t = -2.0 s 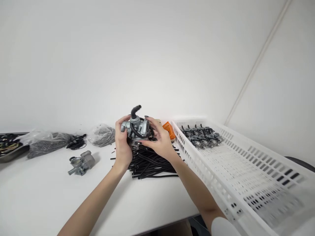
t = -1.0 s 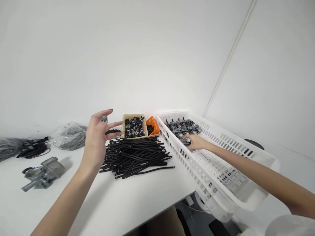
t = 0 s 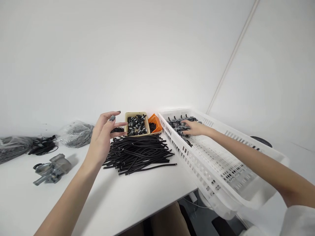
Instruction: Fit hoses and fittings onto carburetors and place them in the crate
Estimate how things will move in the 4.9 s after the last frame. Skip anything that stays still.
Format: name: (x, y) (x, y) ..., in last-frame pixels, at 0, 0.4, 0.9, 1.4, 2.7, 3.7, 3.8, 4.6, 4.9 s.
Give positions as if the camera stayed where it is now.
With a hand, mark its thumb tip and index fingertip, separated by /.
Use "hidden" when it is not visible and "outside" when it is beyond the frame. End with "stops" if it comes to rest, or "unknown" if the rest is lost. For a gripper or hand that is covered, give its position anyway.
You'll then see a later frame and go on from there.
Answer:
silver carburetor body: (55, 169) (55, 169) (55, 169) (55, 169) (62, 191) hidden hidden (140, 123) (131, 129)
metal cap fitting with black rubber elbow: hidden hidden hidden (145, 118) (146, 114) (144, 110) (144, 110) (161, 99) (143, 112)
left hand: (115, 117)/(120, 115) (113, 119)/(117, 116) (97, 114)/(103, 112) (112, 118)/(115, 119) (63, 177)/(55, 193) unknown
right hand: (182, 132)/(181, 122) (135, 111)/(133, 105) (135, 132)/(136, 130) (143, 120)/(142, 117) (148, 112)/(148, 111) (145, 112)/(144, 108) (145, 111)/(144, 108) (161, 101)/(159, 100) (142, 112)/(141, 113)

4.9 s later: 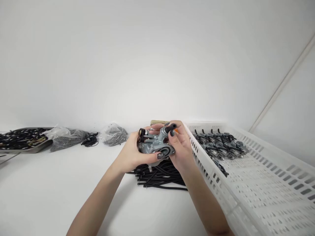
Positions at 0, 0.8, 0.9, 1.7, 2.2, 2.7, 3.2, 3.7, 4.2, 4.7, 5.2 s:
left hand: (165, 155)/(163, 139) (166, 155)/(164, 136) (166, 156)/(164, 135) (169, 154)/(165, 136) (168, 151)/(164, 132) (169, 153)/(163, 132) (169, 155)/(164, 135) (170, 152)/(164, 132) stops
right hand: (170, 129)/(168, 128) (172, 128)/(164, 130) (172, 129)/(164, 131) (167, 129)/(167, 128) (171, 132)/(167, 130) (166, 135)/(169, 130) (166, 135)/(166, 132) (170, 130)/(169, 132) (172, 132)/(166, 130) (170, 135)/(167, 131) (165, 134)/(168, 131)

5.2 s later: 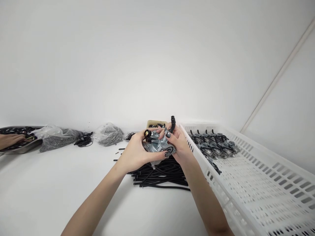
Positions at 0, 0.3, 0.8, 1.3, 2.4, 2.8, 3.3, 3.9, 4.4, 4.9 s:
right hand: (165, 133)/(167, 131) (168, 132)/(168, 131) (169, 133)/(166, 128) (172, 131)/(163, 131) (174, 134)/(165, 132) (164, 135)/(165, 130) (169, 137)/(167, 133) (172, 137)/(164, 130) stops

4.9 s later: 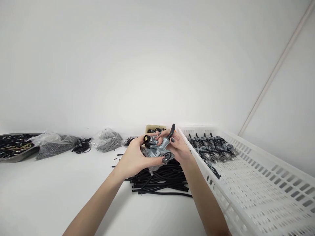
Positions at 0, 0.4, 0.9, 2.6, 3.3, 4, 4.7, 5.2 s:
silver carburetor body: (157, 151) (156, 151) (157, 152) (138, 137) (135, 138) (142, 136) (134, 130) (132, 129)
metal cap fitting with black rubber elbow: (172, 132) (173, 134) (173, 134) (136, 108) (133, 106) (142, 109) (127, 107) (124, 106)
black rubber hose: hidden hidden hidden hidden hidden (207, 135) (189, 159) (182, 180)
left hand: (165, 158)/(160, 136) (166, 159)/(160, 135) (166, 158)/(160, 135) (138, 136)/(138, 120) (136, 135)/(135, 119) (145, 134)/(139, 120) (137, 125)/(128, 119) (137, 126)/(125, 118)
right hand: (170, 140)/(161, 137) (171, 141)/(162, 138) (169, 142)/(163, 140) (167, 142)/(168, 141) (162, 142)/(161, 142) (189, 120)/(187, 117) (154, 137)/(153, 135) (151, 150)/(153, 152)

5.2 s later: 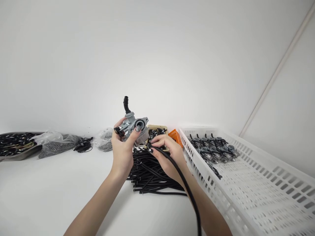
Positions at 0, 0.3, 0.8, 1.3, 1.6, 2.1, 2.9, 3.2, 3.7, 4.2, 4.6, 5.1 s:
silver carburetor body: (134, 128) (134, 129) (135, 130) (134, 130) (134, 130) (134, 131) (133, 131) (130, 130) (131, 133) (131, 132) (128, 135) (130, 131)
metal cap fitting with black rubber elbow: (127, 106) (127, 106) (127, 105) (127, 106) (128, 106) (127, 106) (128, 108) (124, 108) (130, 112) (127, 110) (122, 113) (127, 111)
black rubber hose: (184, 180) (191, 175) (195, 176) (198, 165) (197, 163) (188, 178) (187, 171) (182, 163) (186, 177) (184, 170) (185, 166) (175, 173)
left hand: (139, 126)/(127, 118) (139, 126)/(128, 118) (140, 126)/(128, 118) (141, 127)/(127, 117) (142, 128)/(127, 118) (139, 128)/(126, 117) (142, 128)/(125, 119) (139, 127)/(123, 120) (146, 131)/(120, 119) (144, 130)/(122, 121) (143, 132)/(118, 122) (143, 129)/(123, 120)
right hand: (153, 149)/(155, 151) (153, 149)/(155, 150) (154, 147)/(157, 149) (154, 143)/(157, 148) (155, 142)/(159, 148) (150, 152)/(155, 154) (148, 146)/(153, 149) (147, 145)/(152, 149) (148, 143)/(153, 149) (149, 144)/(151, 150) (149, 144)/(150, 151) (148, 142)/(150, 148)

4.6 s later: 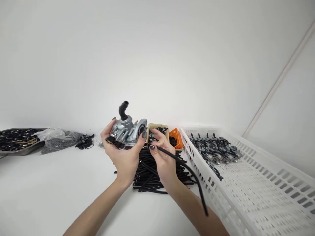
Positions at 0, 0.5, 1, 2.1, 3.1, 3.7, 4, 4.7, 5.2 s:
silver carburetor body: (128, 133) (131, 129) (137, 130) (146, 133) (150, 136) (152, 137) (150, 138) (154, 150) (156, 141)
metal cap fitting with black rubber elbow: (123, 111) (128, 109) (133, 106) (143, 109) (150, 113) (152, 112) (153, 112) (163, 125) (153, 114)
black rubber hose: (187, 167) (177, 174) (181, 125) (170, 104) (172, 111) (161, 118) (158, 118) (145, 130) (170, 141)
left hand: (144, 131)/(118, 120) (144, 128)/(123, 118) (146, 129)/(128, 117) (151, 127)/(140, 121) (157, 132)/(144, 122) (155, 132)/(147, 122) (135, 123)/(148, 122) (146, 124)/(154, 131) (150, 128)/(154, 123)
right hand: (149, 143)/(151, 150) (149, 141)/(151, 148) (152, 137)/(163, 130) (156, 140)/(163, 135) (164, 133)/(168, 132) (161, 134)/(163, 127) (159, 135)/(160, 127) (167, 163)/(151, 130) (167, 130)/(160, 125)

